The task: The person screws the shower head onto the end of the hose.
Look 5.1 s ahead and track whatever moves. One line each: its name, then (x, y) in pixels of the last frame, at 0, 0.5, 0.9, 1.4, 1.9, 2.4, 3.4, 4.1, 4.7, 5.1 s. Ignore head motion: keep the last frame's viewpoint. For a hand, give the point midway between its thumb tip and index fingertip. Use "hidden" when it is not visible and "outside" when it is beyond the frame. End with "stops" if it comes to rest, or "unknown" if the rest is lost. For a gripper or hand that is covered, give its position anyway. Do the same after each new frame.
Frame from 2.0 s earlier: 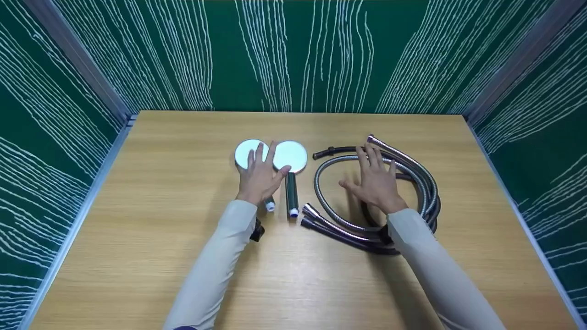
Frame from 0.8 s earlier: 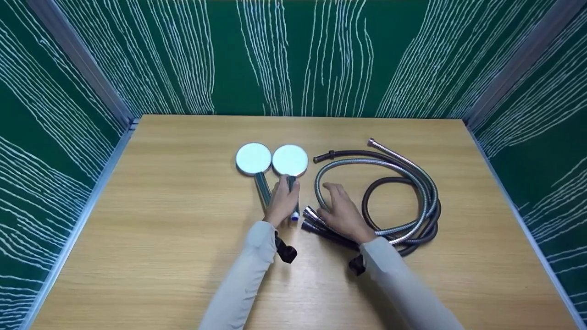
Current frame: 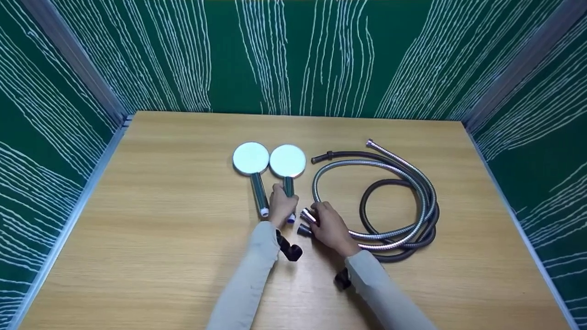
chrome shower head with white face: (288, 163) (287, 163) (287, 163) (288, 160) (277, 150) (272, 149) (256, 158) (256, 163) (252, 167) (251, 168)
left hand: (301, 190) (306, 193) (309, 185) (313, 182) (307, 175) (303, 176) (299, 181) (299, 184) stops
right hand: (323, 214) (321, 216) (325, 213) (330, 211) (331, 215) (327, 215) (329, 216) (336, 215) (342, 217) (341, 217)

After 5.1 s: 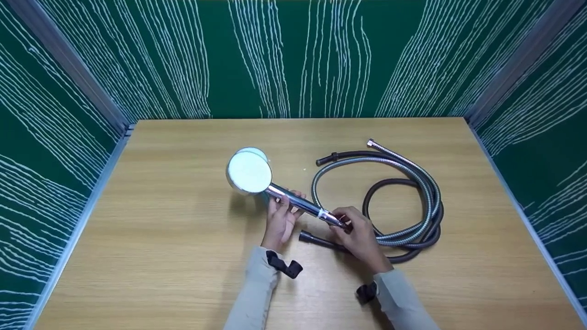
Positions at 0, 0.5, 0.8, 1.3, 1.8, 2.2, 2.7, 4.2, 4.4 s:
chrome shower head with white face: (250, 173) (251, 175) (250, 178) (248, 187) (248, 188) (247, 189) stops
left hand: (297, 190) (298, 192) (299, 194) (297, 198) stops

